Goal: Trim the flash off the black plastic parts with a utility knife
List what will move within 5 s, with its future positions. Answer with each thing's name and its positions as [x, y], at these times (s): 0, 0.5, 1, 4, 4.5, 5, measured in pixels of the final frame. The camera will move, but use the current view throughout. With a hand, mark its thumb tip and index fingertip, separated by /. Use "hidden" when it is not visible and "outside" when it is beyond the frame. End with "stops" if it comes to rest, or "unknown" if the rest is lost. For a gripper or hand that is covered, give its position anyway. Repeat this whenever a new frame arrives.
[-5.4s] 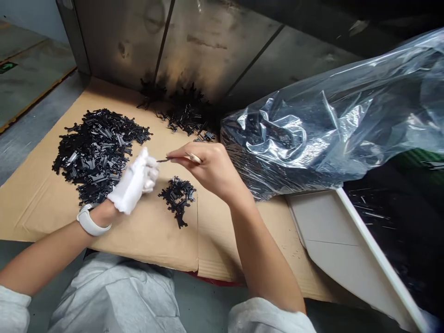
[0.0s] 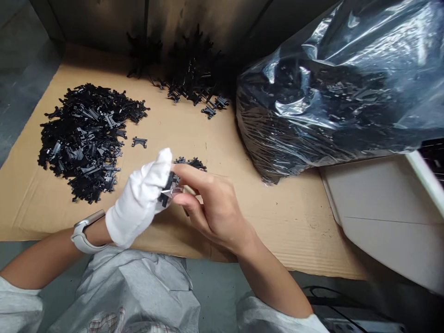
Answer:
utility knife: [178, 191] [180, 188] [218, 175] [173, 182] [177, 183] [206, 170]
black plastic part: [139, 142] [139, 142] [139, 142] hidden [166, 185] [170, 179]
right hand: [173, 198]/[158, 172] [179, 194]/[164, 177] [178, 174]/[167, 176] [169, 190]/[155, 169] [171, 189]/[158, 170] [171, 168]/[166, 175]

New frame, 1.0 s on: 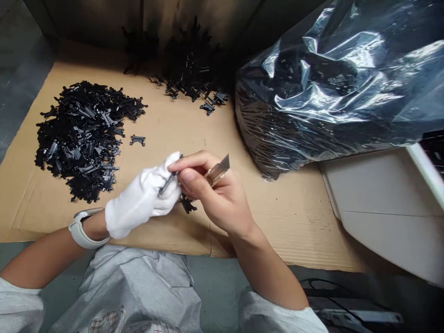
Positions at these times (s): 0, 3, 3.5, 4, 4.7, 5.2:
utility knife: [216, 172] [171, 180] [175, 180] [204, 167] [167, 149] [117, 128]
black plastic part: [138, 140] hidden [164, 183] [169, 177] hidden hidden
right hand: [176, 172]/[165, 174] [167, 188]/[152, 167] [169, 187]/[156, 168] [168, 166]/[165, 173] [152, 154]/[148, 151] [110, 146]/[105, 141]

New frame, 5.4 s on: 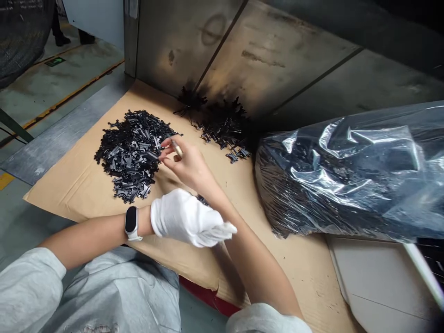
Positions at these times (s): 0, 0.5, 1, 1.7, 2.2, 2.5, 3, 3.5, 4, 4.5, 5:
utility knife: [178, 150] [259, 212] [243, 232] [218, 202] [219, 206] [223, 206] [221, 207] [222, 208] [253, 213] [263, 208] [240, 200]
black plastic part: [157, 154] [213, 190] [214, 206] [209, 195] [211, 197] [213, 198] [213, 198] [217, 200] [221, 202] [219, 208] [217, 205]
left hand: [227, 232]/[214, 223] [204, 163]/[200, 196] unknown
right hand: [165, 159]/[162, 148] [220, 196]/[223, 195] [230, 207]/[221, 202] [216, 203]/[210, 179] [216, 206]/[207, 184] [218, 208]/[211, 185] [214, 209]/[213, 183] [218, 209]/[212, 186] [222, 205]/[219, 194] [234, 198]/[226, 208] [214, 197]/[218, 208]

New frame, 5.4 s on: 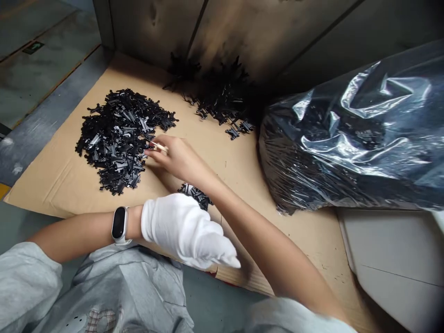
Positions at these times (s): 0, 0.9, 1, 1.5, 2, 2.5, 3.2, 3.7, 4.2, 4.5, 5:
utility knife: [159, 146] [216, 215] [227, 210] [223, 194] [225, 194] [226, 197] [265, 190] [269, 194] [271, 195] [253, 195] [274, 188]
black plastic part: [148, 146] [206, 178] [207, 179] [215, 186] [214, 191] [215, 193] [219, 194] [229, 200] [226, 186] [230, 190] [226, 190]
left hand: [220, 260]/[205, 252] [217, 161]/[192, 192] [220, 165]/[198, 187] [215, 176]/[204, 205] [214, 188]/[210, 214] [217, 187]/[211, 215] [222, 180]/[195, 212] [219, 176]/[213, 202] [223, 188]/[214, 201] [224, 189]/[212, 201] [219, 198]/[210, 204]
right hand: [148, 153]/[150, 153] [216, 192]/[195, 191] [207, 203]/[203, 186] [216, 198]/[210, 165] [217, 198]/[205, 173] [217, 202]/[209, 174] [236, 184]/[215, 187] [245, 186]/[234, 200] [293, 186]/[235, 177] [247, 199]/[238, 180] [276, 191]/[258, 165]

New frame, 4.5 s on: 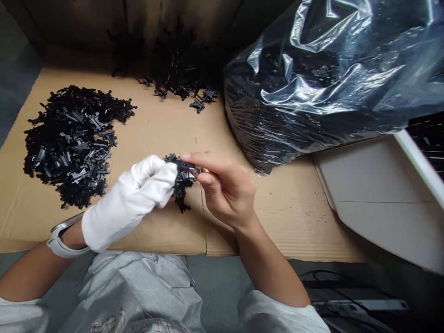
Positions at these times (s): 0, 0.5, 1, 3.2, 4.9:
utility knife: [198, 172] [218, 158] [203, 177] [152, 173] [170, 175]
left hand: [175, 173]/[163, 190] [173, 183]/[161, 194] [177, 180]/[162, 194] [141, 137]/[154, 147] unknown
right hand: [195, 177]/[178, 161] [219, 161]/[199, 137] [198, 186]/[179, 164] [152, 177]/[140, 150] [143, 187]/[137, 166]

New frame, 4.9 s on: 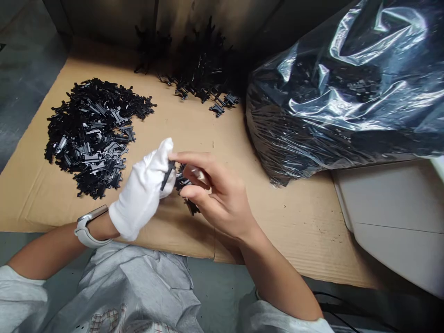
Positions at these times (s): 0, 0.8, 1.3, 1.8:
utility knife: [198, 175] [233, 161] [251, 162] [220, 168]
right hand: [169, 184]/[163, 162] [200, 158]/[200, 165] [260, 158]/[221, 128] [212, 173]/[195, 154]

